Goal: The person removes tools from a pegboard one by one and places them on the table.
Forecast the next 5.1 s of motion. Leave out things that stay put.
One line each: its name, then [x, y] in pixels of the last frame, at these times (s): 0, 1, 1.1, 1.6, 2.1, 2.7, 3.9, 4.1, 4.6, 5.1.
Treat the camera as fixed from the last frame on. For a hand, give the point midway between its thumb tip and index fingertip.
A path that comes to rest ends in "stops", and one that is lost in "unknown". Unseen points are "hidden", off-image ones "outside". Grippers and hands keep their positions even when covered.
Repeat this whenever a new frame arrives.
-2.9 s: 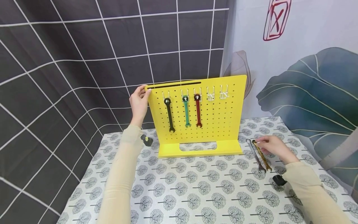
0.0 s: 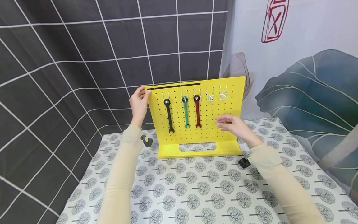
right hand: [219, 122] [209, 114] [208, 114] [203, 113] [199, 114] [199, 112] [198, 111] [198, 112] [198, 113] [196, 115]

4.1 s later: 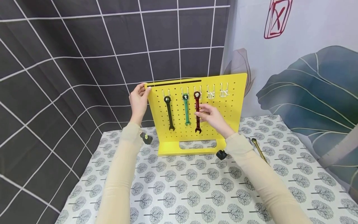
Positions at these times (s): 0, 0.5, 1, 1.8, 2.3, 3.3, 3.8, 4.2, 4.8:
red combination wrench: [197, 112] [198, 113] [197, 114] [208, 111] [228, 106] [263, 105] [274, 114] [275, 121] [273, 132]
right hand: [199, 109] [199, 111] [197, 112] [209, 109] [228, 104] [263, 103] [275, 110] [276, 116] [276, 127]

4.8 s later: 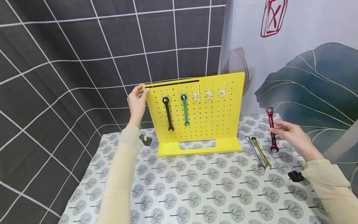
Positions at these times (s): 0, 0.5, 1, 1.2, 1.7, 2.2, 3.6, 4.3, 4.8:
red combination wrench: [272, 130] [272, 135] [271, 138] [271, 139] [269, 141] [270, 142] [269, 149] stops
right hand: [274, 125] [274, 131] [273, 134] [273, 135] [272, 137] [272, 137] [270, 145] unknown

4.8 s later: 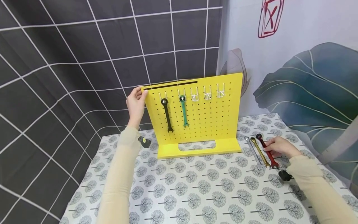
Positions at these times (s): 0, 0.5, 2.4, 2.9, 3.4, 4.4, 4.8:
right hand: [269, 149] [269, 149] [269, 149] [266, 141] [253, 135] [228, 122] [213, 117]

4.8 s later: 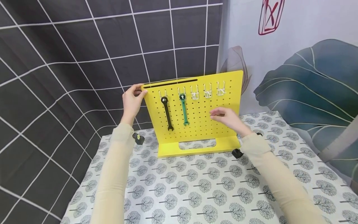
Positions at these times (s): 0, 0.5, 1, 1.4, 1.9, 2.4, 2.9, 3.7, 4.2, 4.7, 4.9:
teal green combination wrench: [185, 110] [185, 110] [185, 110] [185, 110] [182, 111] [184, 114] [185, 116] [187, 113] [196, 107] [213, 102] [220, 100]
right hand: [213, 115] [200, 112] [193, 111] [188, 111] [183, 110] [184, 111] [185, 114] [187, 109] [197, 104] [214, 99] [221, 97]

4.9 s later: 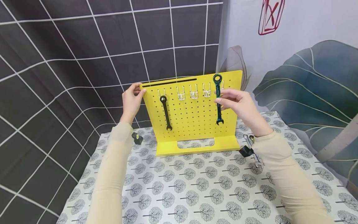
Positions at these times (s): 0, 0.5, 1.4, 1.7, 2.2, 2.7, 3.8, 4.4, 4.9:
teal green combination wrench: [219, 100] [241, 95] [268, 101] [273, 106] [277, 114] [277, 122] [278, 137] [278, 142] [277, 145]
right hand: [220, 97] [242, 92] [270, 98] [276, 102] [280, 108] [278, 117] [282, 130] [280, 135] [279, 138]

